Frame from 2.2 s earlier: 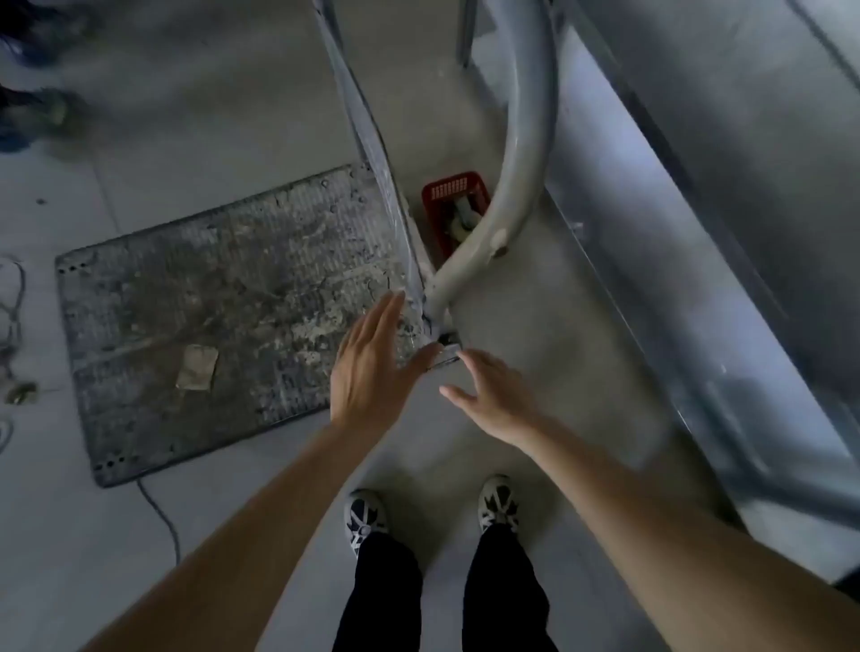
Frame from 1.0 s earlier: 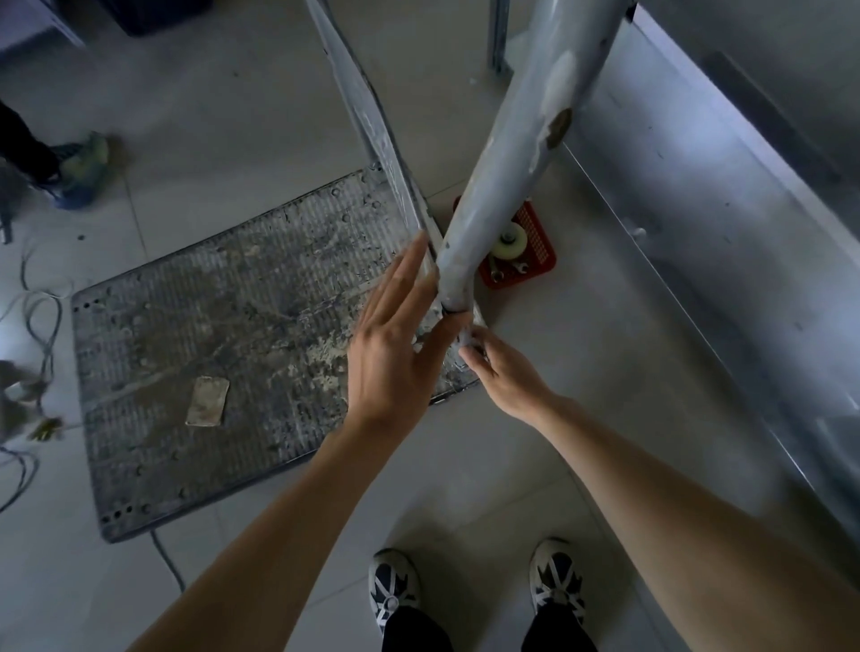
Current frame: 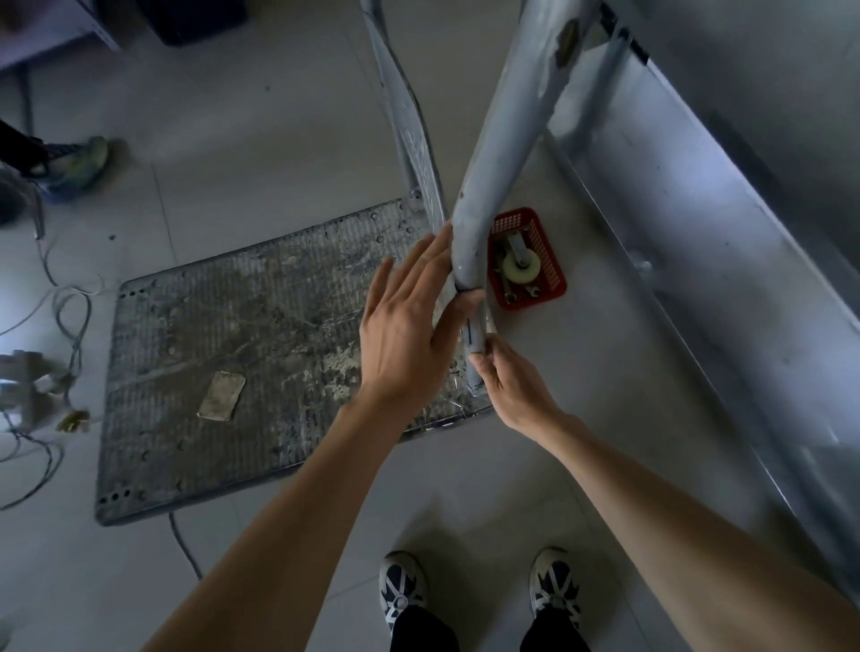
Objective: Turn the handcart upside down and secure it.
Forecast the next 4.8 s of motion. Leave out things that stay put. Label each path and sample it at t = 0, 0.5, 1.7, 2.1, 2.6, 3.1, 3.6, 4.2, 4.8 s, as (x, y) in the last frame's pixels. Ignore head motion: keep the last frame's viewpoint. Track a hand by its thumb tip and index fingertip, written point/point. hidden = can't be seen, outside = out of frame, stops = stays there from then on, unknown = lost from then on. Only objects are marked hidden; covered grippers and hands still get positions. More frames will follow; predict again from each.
platform handcart with metal handle: (296, 352) (226, 293) (186, 172) (173, 179) (164, 189) (158, 186) (163, 186) (151, 156) (130, 109)
left hand: (469, 282)/(453, 243) (413, 89)/(405, 86) (361, 214)/(348, 185) (314, 193)/(317, 177) (307, 186)/(308, 170) (295, 182)/(287, 161) (293, 172)/(287, 164) (283, 115)/(276, 95) (266, 53)/(255, 32)
right hand: (472, 353)/(474, 358) (446, 256)/(449, 275) outside/(372, 58) (329, 2)/(350, 45) (342, 212)/(338, 160) (367, 188)/(352, 137) (372, 181)/(365, 143) (354, 110)/(346, 76) (318, 31)/(323, 6)

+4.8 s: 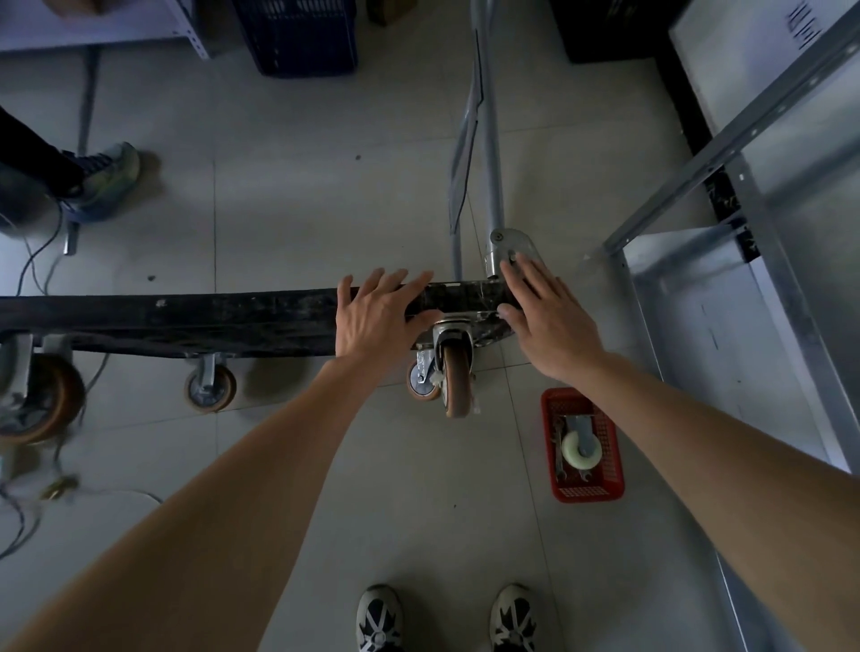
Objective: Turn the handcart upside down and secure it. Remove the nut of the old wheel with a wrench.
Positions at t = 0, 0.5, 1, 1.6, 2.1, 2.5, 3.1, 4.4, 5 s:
platform handcart with metal handle: (262, 325) (266, 297) (260, 290) (273, 282) (291, 277) (323, 298) (471, 332) stops
left hand: (437, 305)/(425, 264) (437, 250)/(422, 214) (435, 227)/(422, 196) (435, 218)/(421, 186) (433, 219)/(423, 189) (443, 234)/(431, 193) (560, 291)/(564, 232) (565, 447)/(578, 419) (544, 438)/(556, 410)
right hand: (504, 304)/(509, 259) (498, 246)/(503, 210) (498, 227)/(496, 190) (499, 210)/(493, 179) (499, 207)/(495, 186) (501, 212)/(494, 189) (565, 283)/(585, 237) (567, 468)/(572, 458) (560, 461)/(563, 458)

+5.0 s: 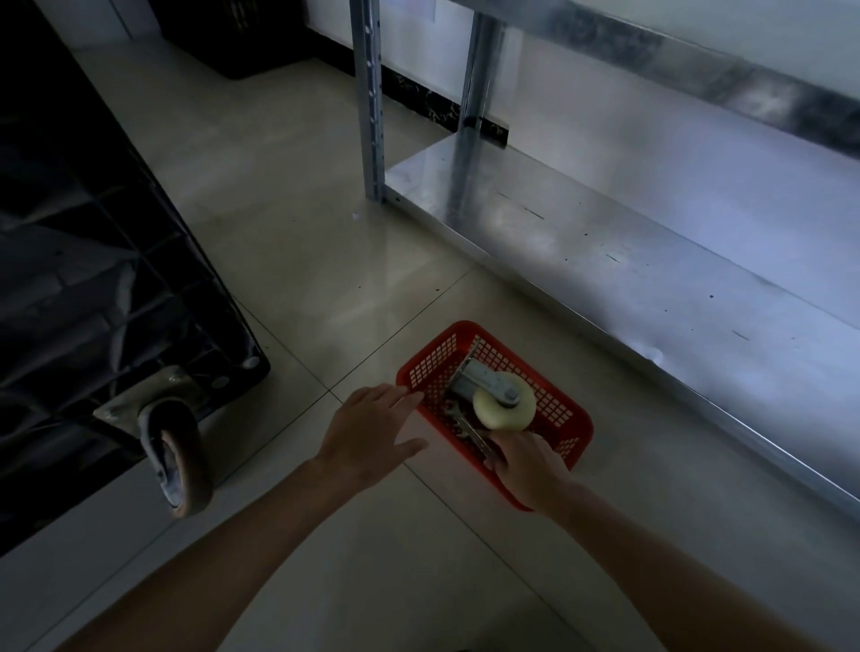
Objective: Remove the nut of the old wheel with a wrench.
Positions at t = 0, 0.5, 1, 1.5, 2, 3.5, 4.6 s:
platform handcart with metal handle: (87, 309) (87, 309) (87, 309) (87, 309) (87, 309) outside outside
silver open-end wrench: (473, 436) (465, 437) (471, 443) (468, 332) (381, 14) outside outside
left hand: (430, 435)/(419, 380) (408, 438)/(400, 386) (405, 434)/(396, 383) (390, 347)/(380, 296) outside outside outside
right hand: (485, 456)/(488, 448) (481, 451)/(474, 445) (488, 457)/(491, 462) (470, 345)/(469, 347) (404, 53)/(383, 40) outside outside

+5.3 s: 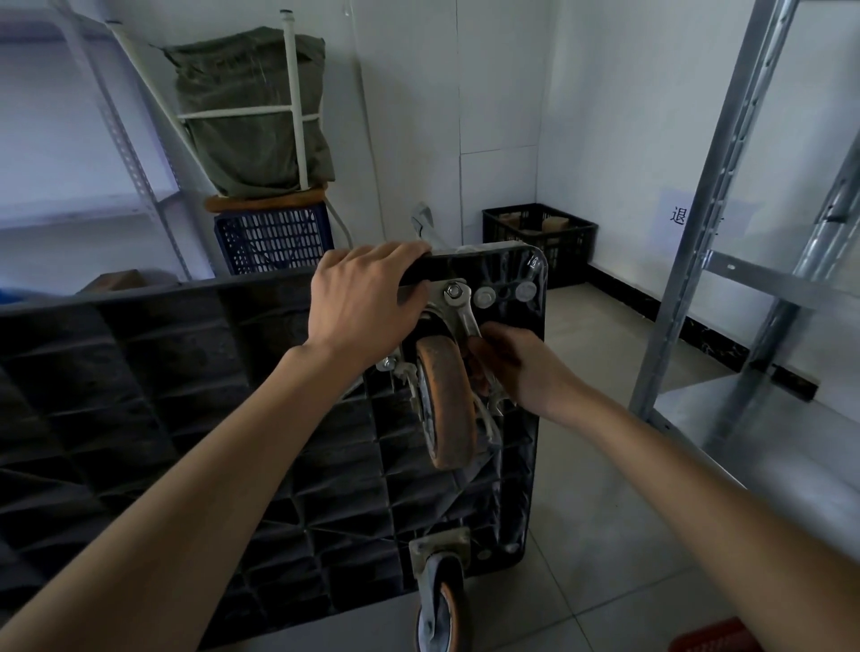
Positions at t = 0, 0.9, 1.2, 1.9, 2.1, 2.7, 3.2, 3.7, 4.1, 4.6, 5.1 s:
platform handcart with metal handle: (275, 464) (280, 465) (278, 464) (286, 463) stops
silver open-end wrench: (476, 341) (475, 339) (508, 353) (499, 264) (489, 256) stops
right hand: (472, 339)/(475, 364) (472, 338)/(478, 370) (504, 356)/(507, 386) (498, 264)/(502, 256) (484, 261)/(495, 249) (480, 262)/(497, 234) (478, 257)/(505, 233) (476, 254)/(511, 235) (476, 253)/(518, 240) (480, 250)/(522, 247) (477, 256)/(519, 249)

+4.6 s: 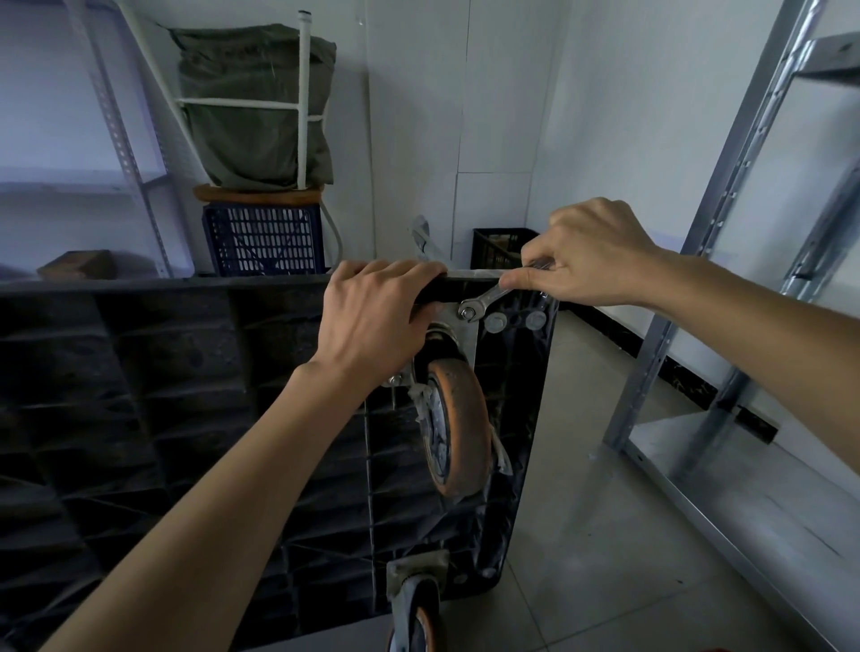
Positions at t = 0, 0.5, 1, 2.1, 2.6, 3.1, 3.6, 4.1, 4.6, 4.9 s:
silver open-end wrench: (508, 285) (510, 284) (516, 291) (481, 359) (493, 353) (516, 299) (518, 343) (482, 359) (478, 364) (477, 365)
right hand: (505, 277)/(539, 276) (501, 282)/(537, 278) (513, 287)/(548, 300) (480, 354)/(490, 410) (485, 346)/(490, 398) (505, 296)/(547, 295) (520, 347)/(524, 372) (484, 360)/(475, 387) (474, 366)/(478, 409) (474, 366)/(480, 410)

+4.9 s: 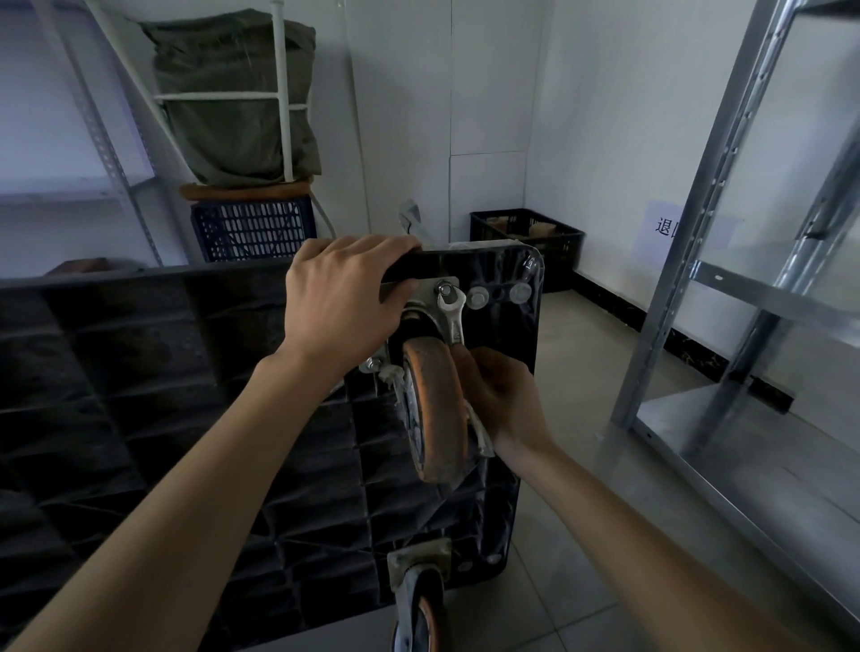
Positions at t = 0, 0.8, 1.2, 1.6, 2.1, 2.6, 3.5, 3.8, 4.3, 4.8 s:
silver open-end wrench: (458, 344) (493, 314) (480, 253) (501, 289) (501, 292) (486, 332) (486, 232) (504, 290) (490, 324) (496, 295)
right hand: (456, 345)/(462, 391) (489, 309)/(506, 340) (471, 246)/(519, 226) (508, 283)/(515, 289) (515, 283)/(520, 291) (492, 335)/(486, 364) (484, 227)/(496, 212) (513, 283)/(517, 286) (494, 323)/(486, 340) (502, 290)/(508, 297)

